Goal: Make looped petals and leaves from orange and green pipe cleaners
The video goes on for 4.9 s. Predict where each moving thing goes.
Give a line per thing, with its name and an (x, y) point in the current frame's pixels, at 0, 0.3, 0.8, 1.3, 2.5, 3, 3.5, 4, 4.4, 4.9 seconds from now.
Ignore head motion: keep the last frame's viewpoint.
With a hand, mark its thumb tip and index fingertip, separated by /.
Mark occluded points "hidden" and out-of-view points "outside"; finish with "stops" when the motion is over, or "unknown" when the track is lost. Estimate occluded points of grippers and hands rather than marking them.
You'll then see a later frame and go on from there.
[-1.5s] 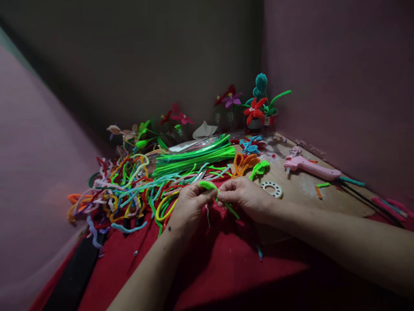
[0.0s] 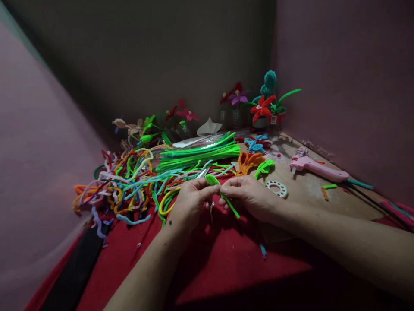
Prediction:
green pipe cleaner leaf with stem: (217, 186) (219, 184) (220, 184) (219, 185) (227, 180) (217, 168) (255, 154) (253, 166) stops
left hand: (222, 187)/(220, 191) (223, 186)/(217, 194) (223, 185)/(220, 196) (222, 185)/(218, 193) (228, 190)/(227, 195) (218, 176)/(212, 187) (257, 161)/(251, 170) (249, 161)/(245, 172) (186, 169)/(186, 171) (179, 169)/(183, 170)
right hand: (220, 188)/(222, 197) (220, 186)/(225, 196) (221, 189)/(227, 197) (220, 191)/(223, 193) (224, 180)/(224, 184) (212, 227)/(222, 226) (216, 250)/(216, 244) (215, 251)/(220, 244) (217, 251)/(230, 249) (218, 232)/(209, 235)

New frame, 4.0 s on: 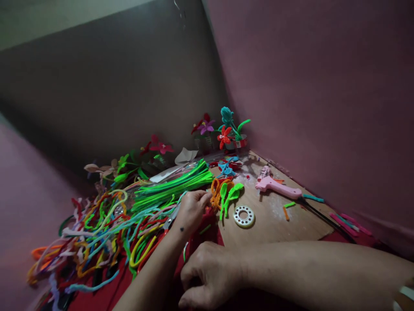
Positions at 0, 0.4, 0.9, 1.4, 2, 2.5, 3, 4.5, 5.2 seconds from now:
long green pipe cleaner: hidden hidden hidden (155, 193) (188, 198) (185, 198) (206, 206) (192, 193) (186, 203)
left hand: (215, 194)/(214, 205) (156, 212)/(158, 213) (153, 210)/(158, 210) (167, 191)/(171, 193) (187, 201)/(189, 183) (173, 213)/(177, 221) (192, 234)/(196, 243) (169, 212)/(169, 211) (168, 214)/(167, 208)
right hand: outside/(189, 300) outside/(197, 306) (184, 286)/(175, 292) (186, 281)/(179, 289) (186, 197)/(186, 210) (206, 174)/(197, 175) (220, 158)/(220, 158) (214, 172)/(213, 169) (195, 197)/(193, 195)

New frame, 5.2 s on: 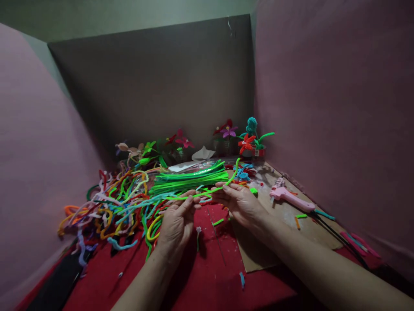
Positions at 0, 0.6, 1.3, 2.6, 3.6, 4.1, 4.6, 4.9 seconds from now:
long green pipe cleaner: (212, 191) (202, 200) (202, 199) (202, 200) (201, 203) stops
left hand: (194, 197)/(194, 192) (201, 201)/(200, 198) (199, 201)/(200, 197) (207, 203)/(207, 202) (206, 204)/(203, 212) (207, 206)/(203, 216) (204, 204)/(199, 216) (204, 205)/(199, 217)
right hand: (222, 187)/(219, 185) (221, 192)/(219, 190) (218, 196)/(215, 193) (210, 209)/(209, 217) (208, 215)/(209, 221) (209, 217)/(212, 218) (208, 219)/(210, 225) (207, 214)/(209, 225)

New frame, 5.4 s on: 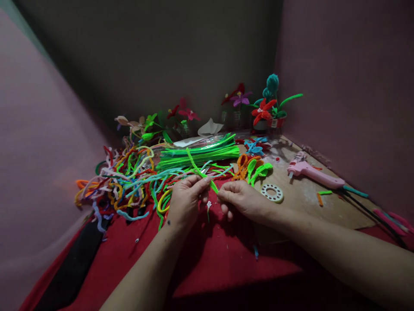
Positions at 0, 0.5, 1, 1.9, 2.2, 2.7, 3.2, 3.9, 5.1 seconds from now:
long green pipe cleaner: (207, 180) (214, 180) (216, 181) (219, 181) (217, 181) (219, 185) (219, 190) stops
left hand: (212, 178)/(206, 191) (218, 180)/(215, 195) (215, 180)/(214, 181) (219, 184)/(220, 186) (213, 181)/(209, 177) (216, 189)/(221, 188) (218, 193)/(221, 199) (217, 196)/(222, 196) (218, 197)/(215, 203)
right hand: (216, 194)/(221, 205) (218, 190)/(221, 196) (219, 190)/(222, 193) (221, 187)/(225, 193) (221, 189)/(224, 193) (221, 193)/(225, 197) (221, 199)/(224, 202) (222, 201)/(223, 203) (225, 199)/(226, 208)

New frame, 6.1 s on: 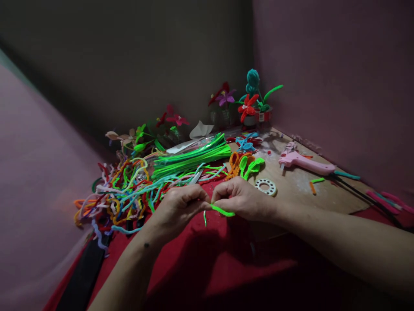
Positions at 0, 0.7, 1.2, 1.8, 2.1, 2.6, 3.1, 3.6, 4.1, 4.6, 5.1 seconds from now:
long green pipe cleaner: (217, 208) (217, 192) (215, 200) (215, 201) (216, 203) (216, 205) (216, 202) (209, 200) (211, 198) (207, 192) (208, 198)
left hand: (210, 204)/(206, 210) (208, 194)/(208, 201) (208, 192)/(205, 199) (208, 194)/(205, 199) (208, 196)/(205, 201) (206, 198)/(206, 202) (208, 198)/(207, 201) (213, 203)/(210, 208) (205, 203)/(212, 198) (211, 196)/(209, 206) (203, 190)/(205, 193)
right hand: (213, 207)/(219, 213) (208, 199)/(216, 204) (212, 195)/(215, 206) (213, 197)/(210, 204) (214, 200)/(212, 206) (214, 201)/(212, 205) (213, 202)/(215, 206) (215, 200)/(218, 206) (211, 201)/(216, 207) (216, 199)/(214, 206) (214, 206)/(219, 211)

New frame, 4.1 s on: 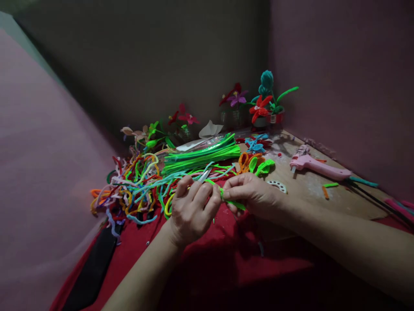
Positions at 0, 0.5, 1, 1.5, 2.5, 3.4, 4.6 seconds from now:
long green pipe cleaner: (222, 194) (218, 188) (220, 194) (219, 179) (216, 185) (218, 180) (208, 175)
left hand: (216, 198)/(223, 194) (223, 191)/(220, 202) (215, 186)/(216, 189) (219, 182)/(219, 182) (223, 185)/(219, 184) (220, 180)/(219, 187) (224, 179)/(221, 185)
right hand: (223, 196)/(228, 203) (227, 195)/(225, 202) (225, 201)/(230, 207) (225, 185)/(229, 194) (223, 180)/(226, 185) (228, 173)/(231, 168) (221, 185)/(223, 191)

